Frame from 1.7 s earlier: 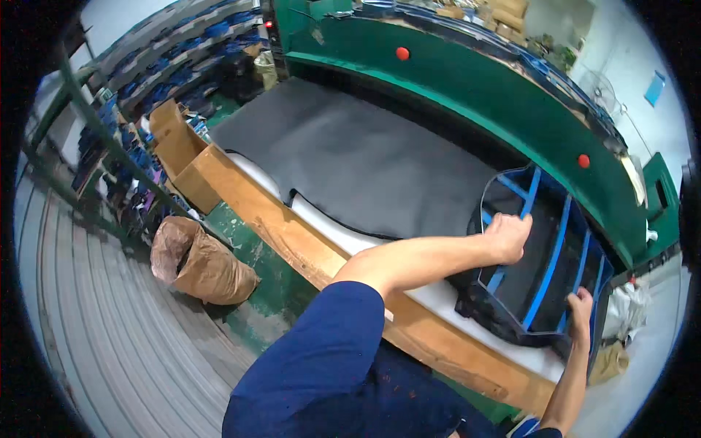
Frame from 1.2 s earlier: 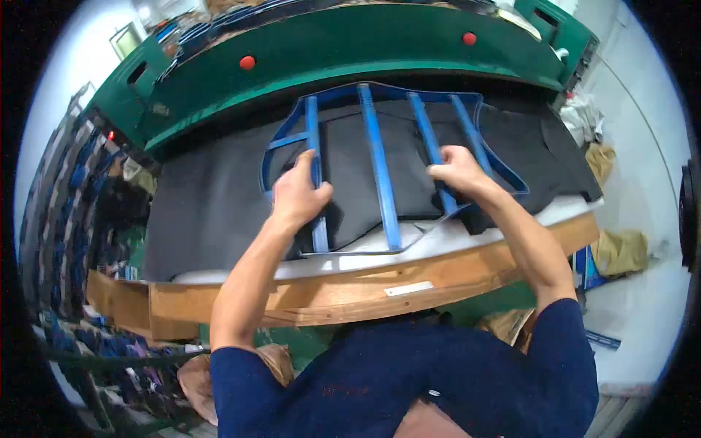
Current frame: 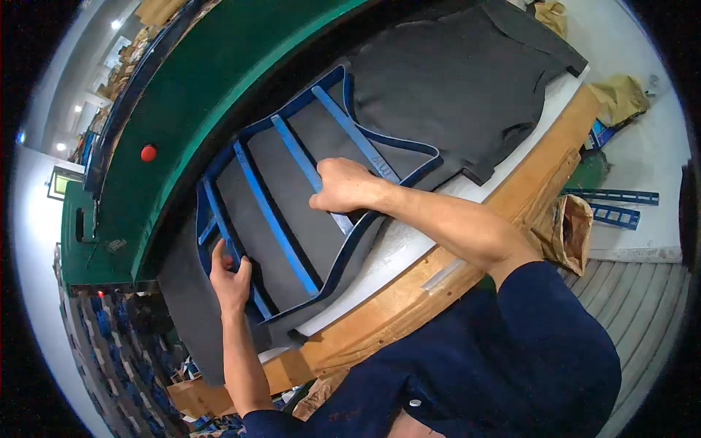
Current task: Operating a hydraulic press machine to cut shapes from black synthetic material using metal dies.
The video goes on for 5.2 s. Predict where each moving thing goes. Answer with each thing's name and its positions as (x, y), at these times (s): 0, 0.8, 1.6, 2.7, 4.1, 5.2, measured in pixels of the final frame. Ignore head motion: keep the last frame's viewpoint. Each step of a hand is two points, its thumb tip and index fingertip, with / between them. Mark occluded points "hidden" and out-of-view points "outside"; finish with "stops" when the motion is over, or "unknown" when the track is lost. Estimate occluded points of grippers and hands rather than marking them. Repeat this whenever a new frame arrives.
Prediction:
large blue metal cutting die: (290, 199) (297, 202) (294, 211) (295, 213) (289, 207) (286, 205)
left hand: (244, 260)/(222, 240) (240, 262)/(217, 246) (221, 277)/(209, 271) (219, 281)/(209, 270) (209, 293)/(202, 285) (206, 292)/(203, 288)
right hand: (320, 201)/(331, 188) (325, 201)/(334, 190) (325, 193)/(337, 184) (330, 185)/(337, 178) (317, 207)/(321, 194) (321, 207)/(320, 196)

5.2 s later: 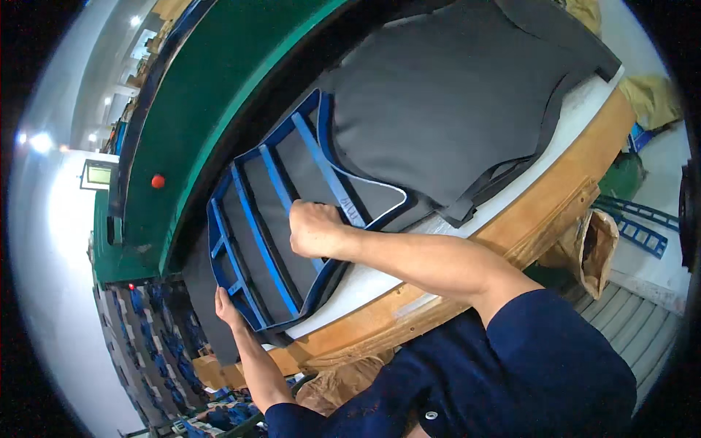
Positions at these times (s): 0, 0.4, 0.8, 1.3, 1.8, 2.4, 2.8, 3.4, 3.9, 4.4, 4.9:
wooden sliding table with white cutting board: (389, 301) (389, 301) (389, 301) (389, 301) (389, 301) (388, 316) (359, 284) (291, 203) (280, 176) (251, 194) (251, 194)
left hand: (220, 289)/(219, 284) (226, 275)/(224, 270) (225, 268)/(224, 262) (225, 267)/(224, 260) (255, 331)/(247, 323) (306, 351)/(303, 347) (290, 326)/(289, 321) (248, 238)/(253, 240) (242, 221)/(246, 228) (176, 188)/(176, 187) (188, 183)/(187, 186)
right hand: (302, 232)/(305, 219) (305, 219)/(318, 202) (308, 212)/(316, 184) (309, 209)/(314, 177) (456, 255)/(453, 243) (485, 259)/(485, 261) (467, 216)/(464, 220) (375, 114)/(382, 116) (356, 110)/(359, 109) outside outside

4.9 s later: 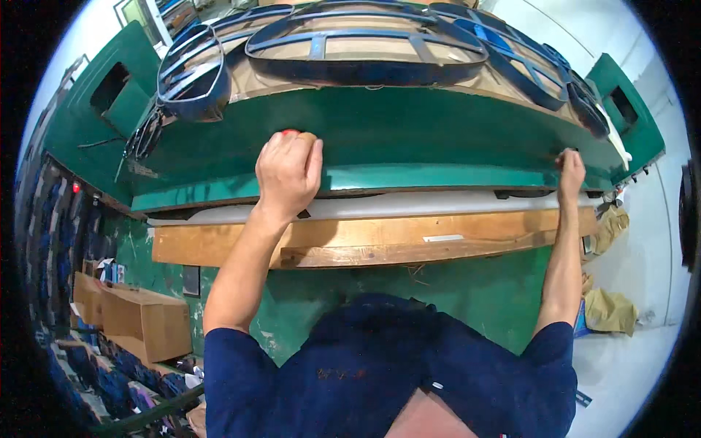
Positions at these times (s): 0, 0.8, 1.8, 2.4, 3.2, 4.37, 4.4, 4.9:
large blue metal cutting die: (389, 283) (389, 283) (389, 283) (389, 283) (372, 274) (386, 280) (382, 280) (377, 274)
wooden sliding table with white cutting board: (394, 235) (428, 237) (438, 262) (419, 365) (413, 401) stops
left hand: (318, 145)/(313, 147) (363, 246)/(361, 243) (364, 259)/(354, 259) (380, 381)/(369, 374) (301, 319)/(285, 311) (301, 320)/(279, 294) (302, 318)/(281, 292) (301, 331)/(277, 309)
right hand: (567, 151)/(560, 161) (496, 226)/(499, 235) (487, 254)/(487, 251) (498, 334)/(498, 335) (489, 328)/(496, 321) (417, 304)/(429, 296) (419, 303)/(430, 295) (426, 303)/(438, 285)

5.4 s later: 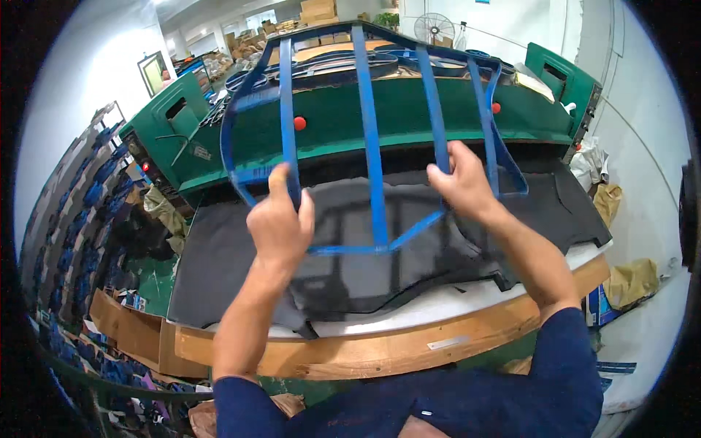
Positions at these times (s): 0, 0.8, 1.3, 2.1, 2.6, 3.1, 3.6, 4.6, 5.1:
large blue metal cutting die: (372, 142) hidden hidden (328, 53) stops
small dark metal cutting die: (501, 76) (501, 76) (501, 76) (501, 76) (538, 107) (569, 139) (575, 196) (588, 207) (593, 209)
left hand: (303, 193)/(284, 166) (325, 59)/(308, 52) (284, 105)/(276, 100) (294, 275)/(284, 259) (442, 262)/(436, 240) (437, 267)/(432, 249) (420, 267)/(418, 250) (432, 324)/(417, 316) (424, 325)/(409, 317)
right hand: (431, 167)/(441, 163) (402, 57)/(406, 57) (456, 91)/(458, 83) (529, 114)/(532, 107) (492, 76)/(495, 70) (588, 167)/(588, 159) (582, 221)/(584, 212) (594, 233)/(596, 225) (596, 238)/(598, 230)

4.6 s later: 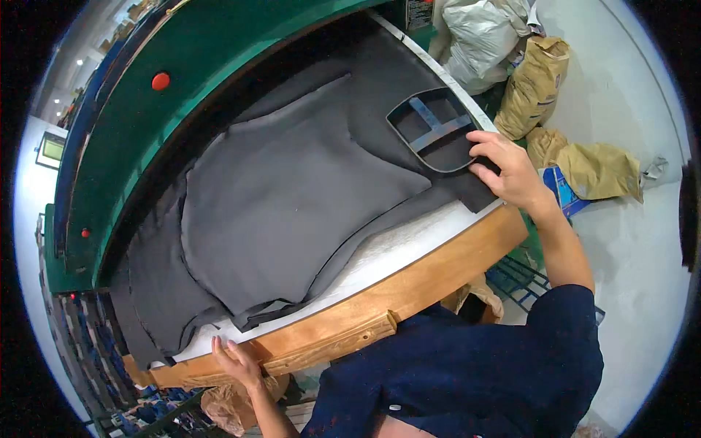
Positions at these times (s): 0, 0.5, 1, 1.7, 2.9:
small dark metal cutting die: (434, 130) (447, 135) (454, 136) (450, 137) (407, 173)
wooden sliding table with white cutting board: (279, 345) (279, 345) (279, 345) (279, 345) (251, 353)
left hand: (229, 345)/(216, 339) (227, 343)/(215, 338) (224, 344)/(214, 340) (226, 344)/(217, 339) (216, 375)/(211, 367)
right hand: (477, 169)/(478, 154) (482, 179)/(484, 165) (479, 182)/(483, 168) (482, 181)/(484, 166) (330, 325)/(335, 324)

